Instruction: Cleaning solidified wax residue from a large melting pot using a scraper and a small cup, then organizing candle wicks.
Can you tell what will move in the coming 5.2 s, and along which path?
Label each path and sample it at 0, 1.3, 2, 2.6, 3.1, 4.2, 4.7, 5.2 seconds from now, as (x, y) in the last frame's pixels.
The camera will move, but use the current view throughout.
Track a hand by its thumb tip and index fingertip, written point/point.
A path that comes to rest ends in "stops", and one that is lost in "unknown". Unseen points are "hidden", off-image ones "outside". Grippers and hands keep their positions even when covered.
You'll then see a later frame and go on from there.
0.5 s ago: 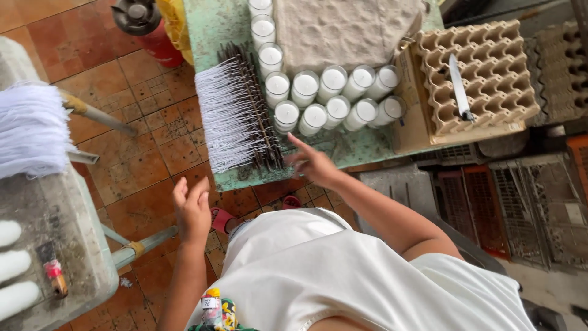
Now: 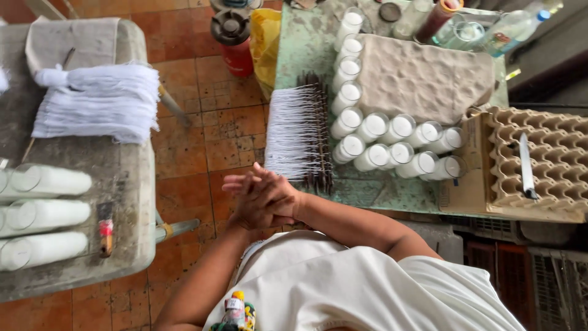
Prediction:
left hand: (297, 221)/(300, 197) (139, 193)/(140, 161) (117, 152)/(117, 150) (113, 133)/(111, 133) (90, 96)/(90, 95) (68, 4)/(71, 15) outside/(82, 10) outside/(94, 2)
right hand: (256, 163)/(242, 179) (112, 128)/(80, 152) (113, 64)/(106, 44) (122, 64)/(113, 46) (140, 40)/(131, 27) outside outside outside

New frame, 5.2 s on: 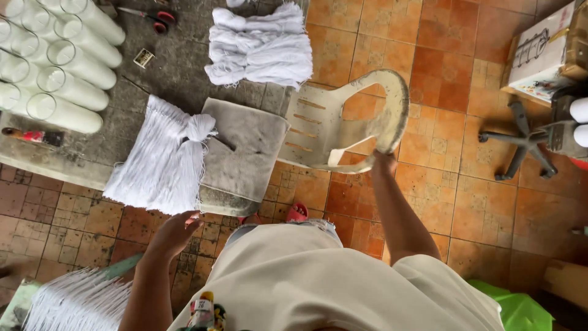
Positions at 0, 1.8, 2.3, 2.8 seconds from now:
cream plastic chair: (340, 129) (360, 197) (370, 177) (365, 167)
left hand: (199, 220)/(198, 211) (169, 253)/(174, 251) (190, 245)/(194, 250) (219, 229)/(223, 230)
right hand: (375, 148)/(386, 147) (357, 208)/(390, 235) (417, 203)/(437, 230) (301, 191)/(305, 185)

